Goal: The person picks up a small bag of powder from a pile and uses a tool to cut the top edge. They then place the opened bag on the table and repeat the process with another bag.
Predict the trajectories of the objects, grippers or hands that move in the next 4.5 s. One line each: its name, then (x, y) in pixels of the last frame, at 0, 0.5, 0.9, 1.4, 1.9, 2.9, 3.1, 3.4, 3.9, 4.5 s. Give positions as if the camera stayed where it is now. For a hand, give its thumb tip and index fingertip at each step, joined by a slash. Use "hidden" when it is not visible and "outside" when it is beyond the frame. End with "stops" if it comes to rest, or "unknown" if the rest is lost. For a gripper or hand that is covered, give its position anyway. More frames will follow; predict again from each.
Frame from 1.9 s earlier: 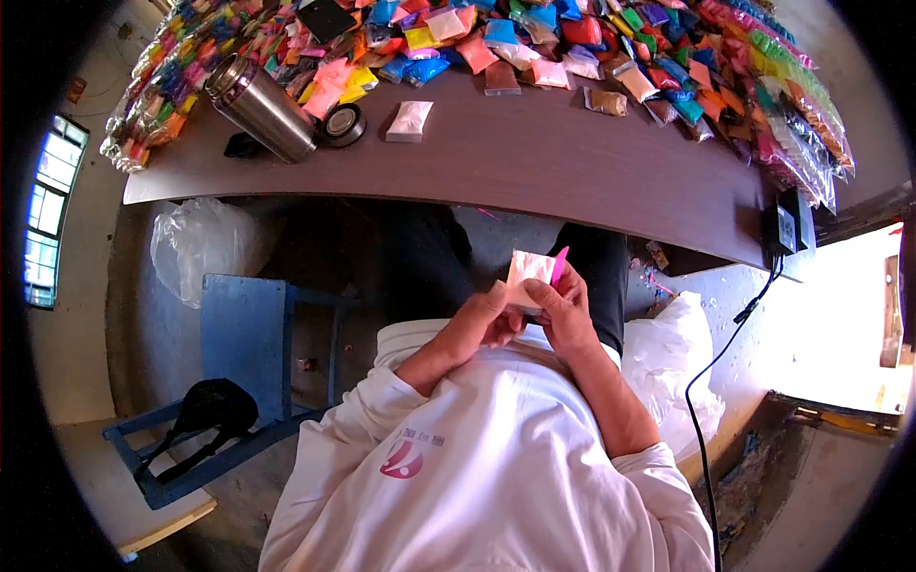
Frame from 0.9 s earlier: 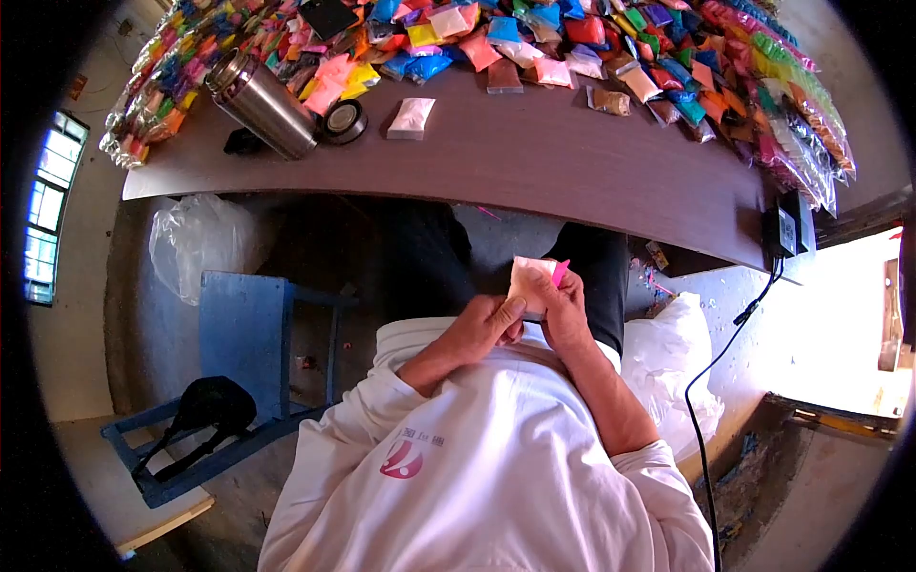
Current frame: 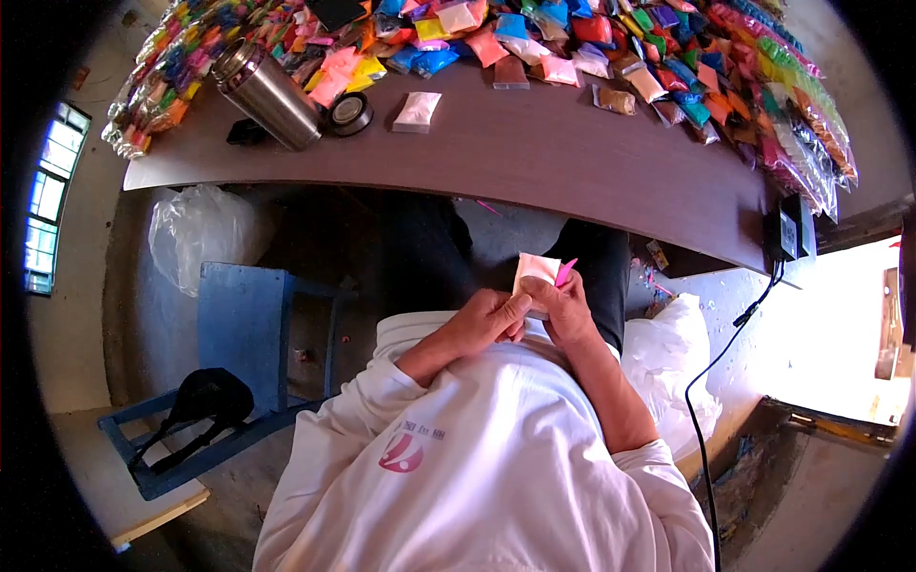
pink cutting tool: (565, 272) (573, 269) (572, 273) (567, 275) (575, 270) (567, 269) (573, 269) (572, 272) (568, 251) (456, 87)
pale pink powder bag: (535, 277) (535, 283) (538, 285) (534, 276) (534, 281) (529, 271) (532, 272) (527, 273) (534, 244) (439, 110)
left hand: (526, 297)/(506, 331) (529, 298)/(505, 334) (531, 305)/(509, 337) (516, 285)/(511, 318) (520, 289)/(513, 318) (514, 279)/(512, 308) (516, 278)/(513, 310) (513, 281)/(510, 311) (507, 274)/(503, 310) (472, 265)/(466, 302)
right hand: (529, 282)/(523, 293) (547, 267)/(536, 275) (540, 269)/(528, 277) (533, 277)/(526, 284) (542, 264)/(531, 265) (545, 258)/(530, 269) (550, 258)/(534, 267) (543, 262)/(527, 267) (539, 250)/(535, 250) (437, 108)/(465, 101)

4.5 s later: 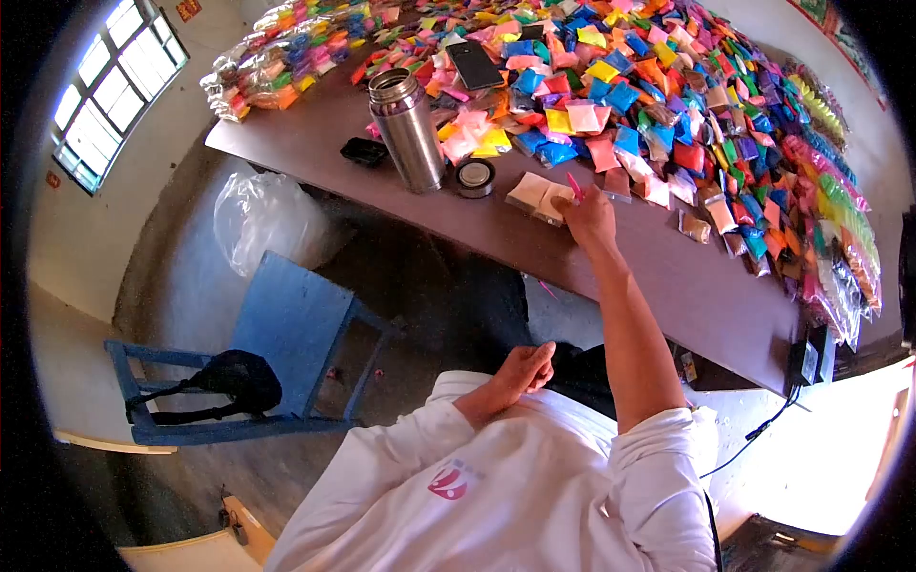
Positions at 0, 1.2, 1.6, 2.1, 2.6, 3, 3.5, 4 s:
pink cutting tool: (575, 187) hidden (650, 281) (610, 367) (626, 371) stops
pale pink powder bag: (634, 166) hidden (603, 263) (572, 352) (596, 371) stops
left hand: (554, 347)/(538, 376) (549, 342)/(535, 367) (547, 337)/(543, 369) (579, 362)/(571, 383) (591, 383)/(577, 397) (589, 382)/(573, 399) stops
right hand: (556, 202)/(578, 200) (642, 174)/(648, 170) (629, 279)/(623, 293) (592, 370)/(583, 370) (605, 365)/(596, 367) (598, 366)/(591, 367) (597, 376)/(592, 381) (598, 367)/(593, 369)

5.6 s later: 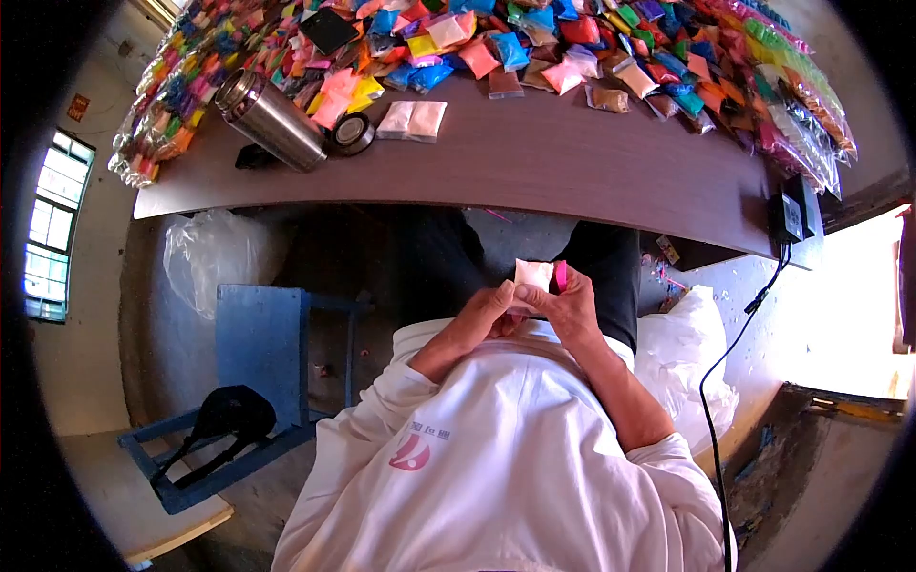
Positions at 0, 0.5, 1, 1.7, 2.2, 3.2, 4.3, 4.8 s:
left hand: (510, 284)/(527, 319) (525, 294)/(527, 320) stops
right hand: (522, 287)/(529, 283) (549, 275)/(542, 283) (554, 272)/(544, 279) (538, 280)/(528, 288) (535, 287)/(527, 291) (544, 270)/(534, 274) (537, 278)/(530, 282) (535, 283)/(526, 287)

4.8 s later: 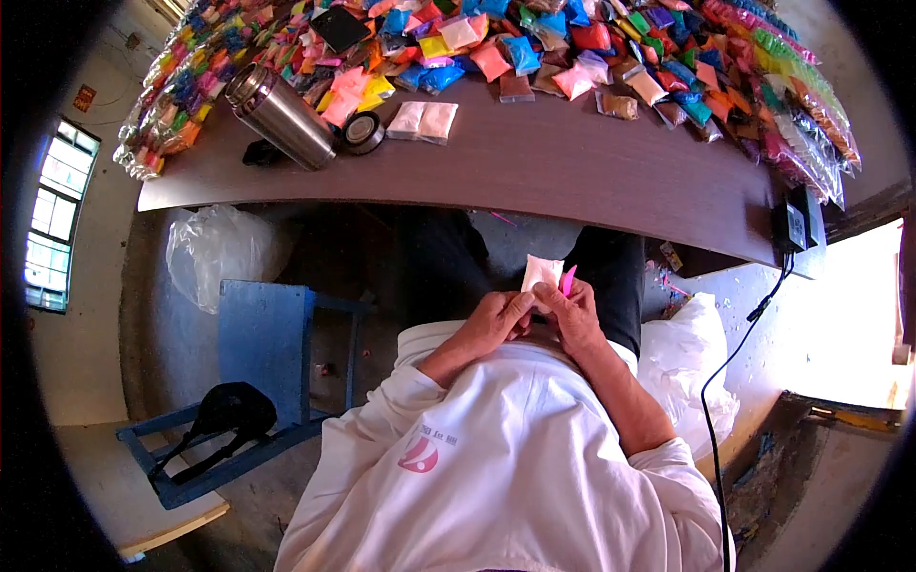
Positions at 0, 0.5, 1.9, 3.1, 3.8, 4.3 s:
pink cutting tool: (567, 280) (572, 268) (491, 113) hidden (565, 227) (575, 269)
pale pink powder bag: (541, 279) (541, 278) (481, 128) (474, 122) stops
pale pink powder bag: (459, 34) (459, 34) (459, 34) (455, 21) (530, 252) (540, 293)
left hand: (530, 295)/(530, 320) (530, 295)/(525, 322) (509, 279)/(505, 313) (485, 255)/(484, 285) (488, 255)/(499, 293) (533, 300)/(528, 328)
right hand: (543, 287)/(533, 291) (552, 272)/(541, 276) (479, 124)/(502, 112) (465, 38)/(466, 23) (555, 239)/(539, 242) (548, 276)/(541, 277)

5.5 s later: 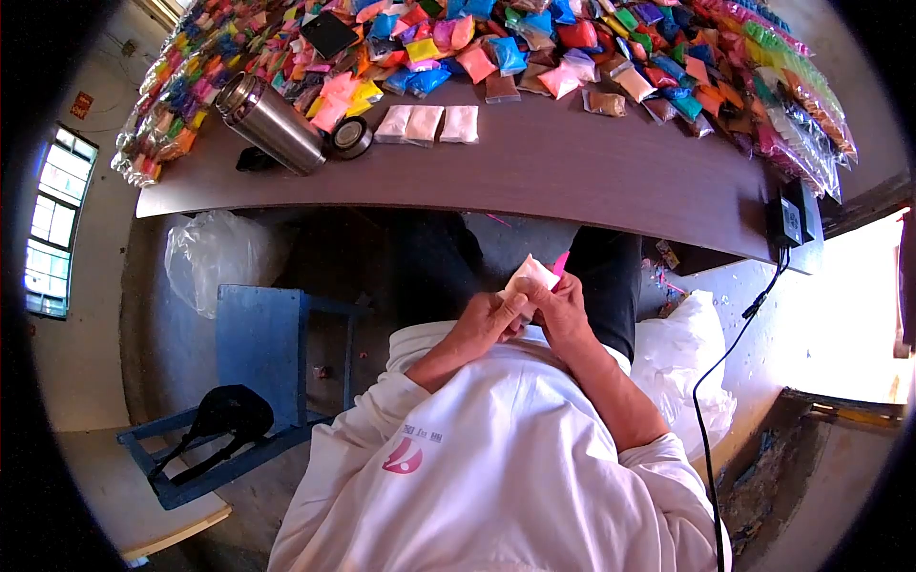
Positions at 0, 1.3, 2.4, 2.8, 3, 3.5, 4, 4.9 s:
pink cutting tool: (560, 263) (562, 272) (566, 277) (557, 275) (553, 183) (500, 109) (539, 89) (606, 59)
pale pink powder bag: (530, 280) (522, 290) (530, 286) (532, 273) (527, 183) (495, 126) stops
pale pink powder bag: (578, 64) (578, 64) (578, 64) (578, 64) (578, 64) (578, 64) (578, 64) (606, 58)
left hand: (521, 297)/(514, 326) (496, 277)/(522, 312) (522, 297)/(523, 320) (514, 291)/(517, 319) (515, 289)/(505, 323) (484, 267)/(480, 301) (487, 261)/(484, 288) (488, 263)/(484, 291)
right hand: (529, 281)/(520, 289) (529, 289)/(529, 283) (539, 277)/(531, 284) (526, 281)/(521, 279) (522, 189)/(535, 184) (496, 119)/(514, 111) (508, 80)/(515, 86) (607, 61)/(608, 59)

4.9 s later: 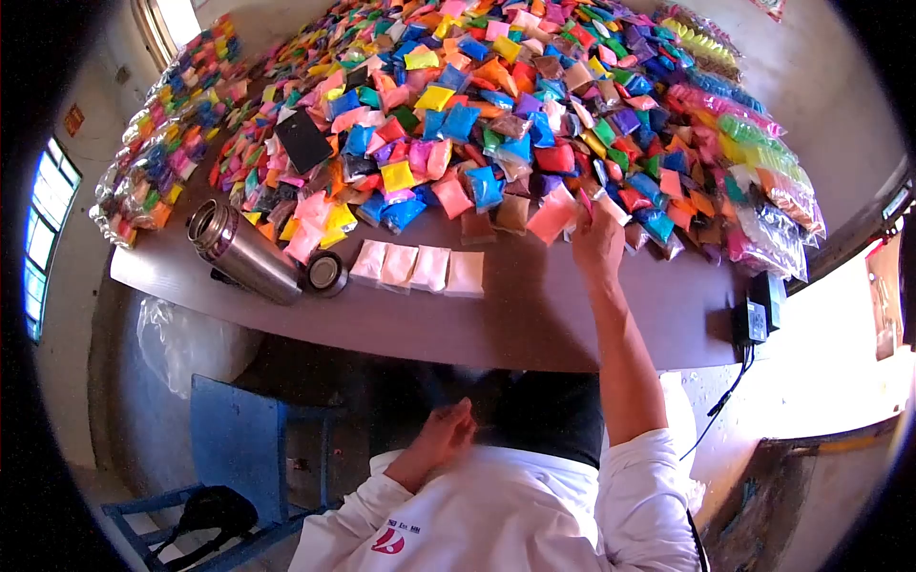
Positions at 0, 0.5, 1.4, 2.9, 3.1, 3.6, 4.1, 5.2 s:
pink cutting tool: (585, 202) (641, 205) (545, 432) (537, 417) (542, 419) stops
pale pink powder bag: (584, 193) (601, 191) (502, 423) (516, 434) (509, 434) (512, 435) (509, 441) (514, 433)
salmon pink powder bag: (552, 214) (555, 237) stops
left hand: (464, 403)/(461, 427) (465, 412)/(464, 437) (496, 440)/(496, 451) (512, 451)/(501, 457) (505, 447)/(497, 454) (506, 450)/(501, 453) (492, 444)/(493, 469) (504, 449)/(499, 468)
right hand: (587, 204)/(587, 200) (625, 199)/(617, 201) (528, 434)/(521, 438) (512, 432)/(509, 430) (520, 426)/(521, 429) (511, 434)/(508, 443) (517, 444)/(509, 434) (518, 426)/(508, 433)

